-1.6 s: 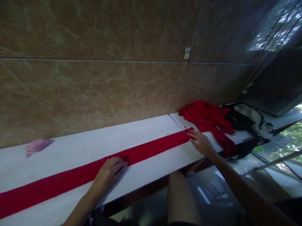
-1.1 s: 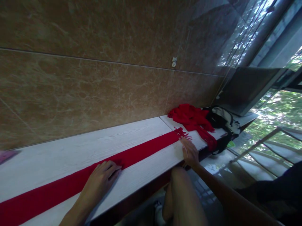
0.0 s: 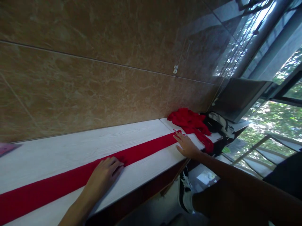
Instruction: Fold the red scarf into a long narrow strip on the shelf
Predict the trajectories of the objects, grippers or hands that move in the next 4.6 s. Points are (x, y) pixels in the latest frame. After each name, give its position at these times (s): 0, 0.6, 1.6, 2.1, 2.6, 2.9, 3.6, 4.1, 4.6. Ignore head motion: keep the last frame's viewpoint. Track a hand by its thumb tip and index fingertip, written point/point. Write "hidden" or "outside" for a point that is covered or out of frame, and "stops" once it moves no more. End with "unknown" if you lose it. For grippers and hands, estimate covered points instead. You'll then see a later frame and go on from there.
long red fringed scarf: (80, 176) (88, 172) (82, 177) (92, 169) (100, 168) (109, 164) (103, 166) (93, 170) (86, 175)
left hand: (122, 166)/(124, 166) (121, 169)/(123, 166) (121, 168)/(123, 165) (121, 169)/(121, 167) (149, 156)/(148, 152) (177, 145)/(177, 142) (172, 146)/(171, 140) (166, 148)/(165, 141) (162, 143)/(157, 136)
right hand: (177, 145)/(173, 137) (182, 142)/(177, 141) (179, 136)/(177, 137) (182, 140)/(177, 139) (182, 139)/(179, 139) (182, 141)/(178, 141) (169, 137)/(164, 131) (165, 140)/(161, 135) (159, 140)/(154, 135)

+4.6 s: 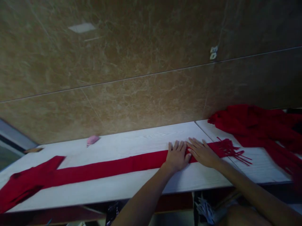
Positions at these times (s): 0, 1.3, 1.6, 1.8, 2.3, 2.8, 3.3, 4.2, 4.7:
left hand: (193, 155)/(188, 143) (68, 171)/(68, 164) unknown
right hand: (192, 149)/(186, 141) (194, 154)/(187, 147) (189, 149)/(185, 141) (180, 150)/(177, 141) (179, 154)/(176, 145) (171, 158)/(168, 148) (171, 158)/(168, 149) (169, 158)/(167, 148) (129, 164)/(131, 162)

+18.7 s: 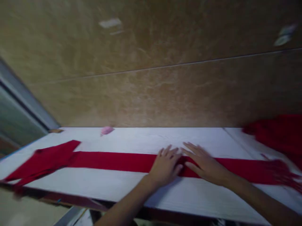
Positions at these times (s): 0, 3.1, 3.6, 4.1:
left hand: (186, 169)/(185, 159) (48, 165)/(57, 164) unknown

